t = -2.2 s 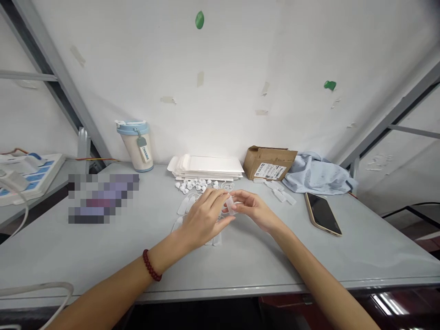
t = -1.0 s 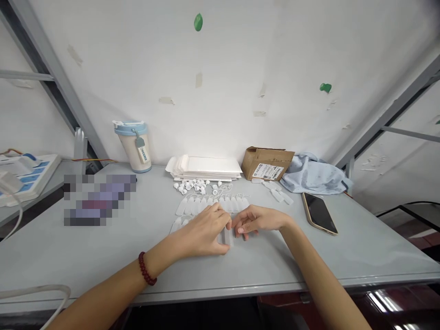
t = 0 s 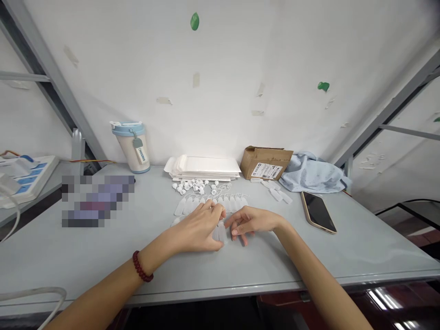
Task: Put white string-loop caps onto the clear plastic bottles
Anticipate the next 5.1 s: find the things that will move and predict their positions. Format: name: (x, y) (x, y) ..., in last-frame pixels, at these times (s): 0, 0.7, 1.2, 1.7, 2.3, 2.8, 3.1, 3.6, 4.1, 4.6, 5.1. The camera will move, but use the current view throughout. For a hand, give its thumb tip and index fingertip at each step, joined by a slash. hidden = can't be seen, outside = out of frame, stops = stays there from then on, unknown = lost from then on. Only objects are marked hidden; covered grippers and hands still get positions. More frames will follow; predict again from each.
clear plastic bottle: (265, 183) (265, 183) (265, 183) (261, 183) (258, 182) (254, 182) (254, 182) (253, 180) (221, 192) stops
left hand: (220, 242)/(222, 225) (221, 241)/(224, 224) (210, 196)/(211, 197) (213, 187)/(217, 186) (210, 173)/(214, 175) (206, 190)/(206, 186) (212, 196)/(212, 194) (213, 195)/(212, 192) (211, 191)/(211, 188) (212, 191)/(212, 190) (215, 193)/(216, 193)
right hand: (232, 235)/(225, 233) (232, 234)/(223, 230) (249, 202)/(246, 205) (262, 186)/(259, 186) (260, 184)/(254, 180) (259, 186)/(251, 179) (261, 187)/(252, 179) (258, 183)/(249, 178) (226, 195)/(230, 189) (225, 196)/(226, 192) (225, 196)/(226, 193)

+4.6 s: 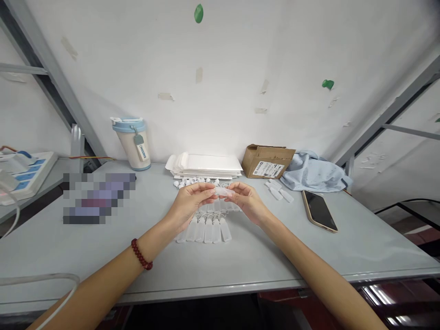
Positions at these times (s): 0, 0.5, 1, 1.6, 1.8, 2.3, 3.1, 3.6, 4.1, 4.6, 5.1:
clear plastic bottle: (223, 192) (224, 193) (225, 194) (224, 198) (225, 198) (228, 198) (228, 202) (237, 224) (235, 231) stops
left hand: (215, 190)/(215, 188) (219, 192)/(219, 191) (221, 194)/(221, 192) (220, 193)/(219, 198) (221, 192)/(220, 198) (227, 203)/(226, 189) (227, 211)/(234, 197) (240, 235)/(243, 217) (236, 239)/(236, 228) (235, 238)/(233, 229) (238, 238)/(235, 224)
right hand: (228, 194)/(230, 191) (229, 194)/(230, 191) (230, 190)/(228, 194) (221, 204)/(221, 194) (222, 202)/(219, 195) (228, 190)/(226, 199) (222, 201)/(233, 199) (237, 217)/(243, 224) (233, 225)/(242, 230) (234, 225)/(240, 229) (237, 220)/(243, 225)

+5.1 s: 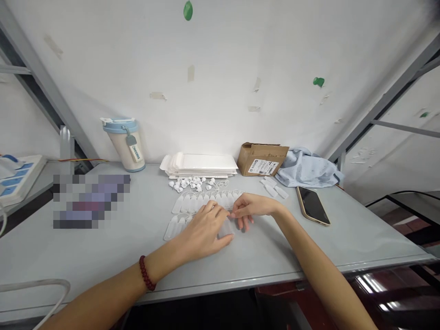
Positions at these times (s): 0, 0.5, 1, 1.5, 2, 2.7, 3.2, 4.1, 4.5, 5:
clear plastic bottle: (270, 191) (270, 191) (271, 184) (265, 184) (221, 197) (224, 196) (223, 193) (222, 197) stops
left hand: (233, 235)/(230, 222) (212, 194)/(215, 196) unknown
right hand: (232, 217)/(239, 222) (271, 184)/(269, 183) (271, 189)/(271, 185) (266, 188)/(265, 186) (223, 201)/(220, 193) (225, 198)/(221, 192) (224, 197)/(220, 185) (220, 201)/(221, 196) (220, 203)/(221, 195) (217, 207)/(216, 195)

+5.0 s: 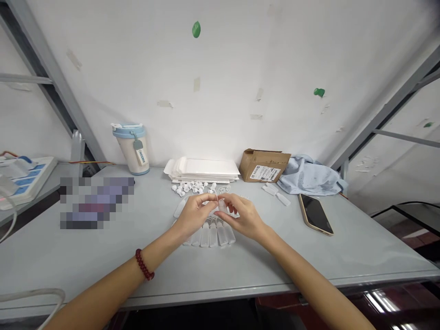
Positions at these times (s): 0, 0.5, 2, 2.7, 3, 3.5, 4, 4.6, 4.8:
clear plastic bottle: (222, 204) (222, 203) (238, 233) stops
left hand: (218, 201)/(225, 205) (216, 200)/(220, 196) (240, 245)/(242, 227) (239, 245)/(243, 231) (239, 245)/(242, 231) (240, 246)/(241, 231) (239, 244)/(240, 230) stops
right hand: (218, 212)/(218, 200) (218, 209)/(220, 199) (239, 227)/(228, 206) (244, 222)/(226, 214) (237, 210)/(229, 206) (234, 209)/(232, 211) (242, 216)/(244, 219) (244, 212)/(249, 218) (244, 215)/(249, 219)

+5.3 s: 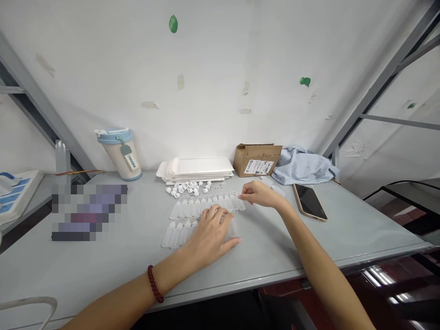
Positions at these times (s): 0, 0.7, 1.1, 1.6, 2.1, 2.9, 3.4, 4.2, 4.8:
clear plastic bottle: (267, 182) (268, 182) (265, 180) (261, 182) (257, 182) (215, 197) (214, 198) (219, 195) (221, 201)
left hand: (239, 237)/(236, 220) (207, 188)/(209, 189) (217, 187)/(220, 189) (216, 175)/(216, 179) (214, 178)/(212, 184) (206, 192)/(207, 195) (207, 196)/(212, 197) (214, 204)/(222, 192) (223, 209)/(226, 193)
right hand: (240, 196)/(246, 201) (268, 188)/(265, 181) (266, 188)/(265, 184) (264, 188)/(264, 187) (262, 186)/(262, 184) (220, 204)/(219, 202) (218, 206)/(219, 202) (220, 202)/(218, 189) (224, 204)/(221, 195)

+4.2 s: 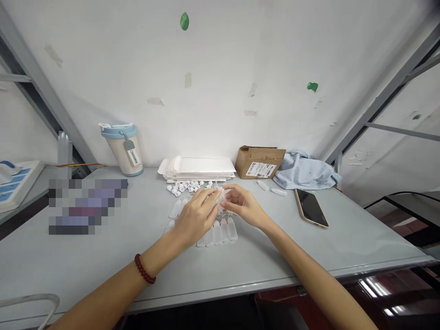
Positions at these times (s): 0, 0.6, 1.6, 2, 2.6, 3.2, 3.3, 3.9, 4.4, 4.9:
clear plastic bottle: (221, 196) (223, 201) (241, 230) stops
clear plastic bottle: (263, 185) (263, 185) (263, 185) (263, 185) (261, 185) (260, 184) (260, 185) (216, 195) (219, 197) (224, 195)
left hand: (215, 204)/(224, 193) (224, 210)/(228, 194) (241, 241)/(241, 230) (239, 239)/(240, 228) (227, 207)/(226, 203) (212, 190)/(219, 196) (211, 186)/(221, 188) (206, 199)/(219, 190) (212, 200)/(220, 193) (214, 206)/(226, 198)
right hand: (222, 203)/(220, 190) (226, 205)/(223, 196) (247, 228)/(247, 231) (246, 227)/(246, 230) (260, 184)/(256, 183) (265, 189)/(258, 184) (264, 189)/(257, 185) (223, 201)/(226, 199) (224, 203)/(226, 198) (225, 202)/(220, 188)

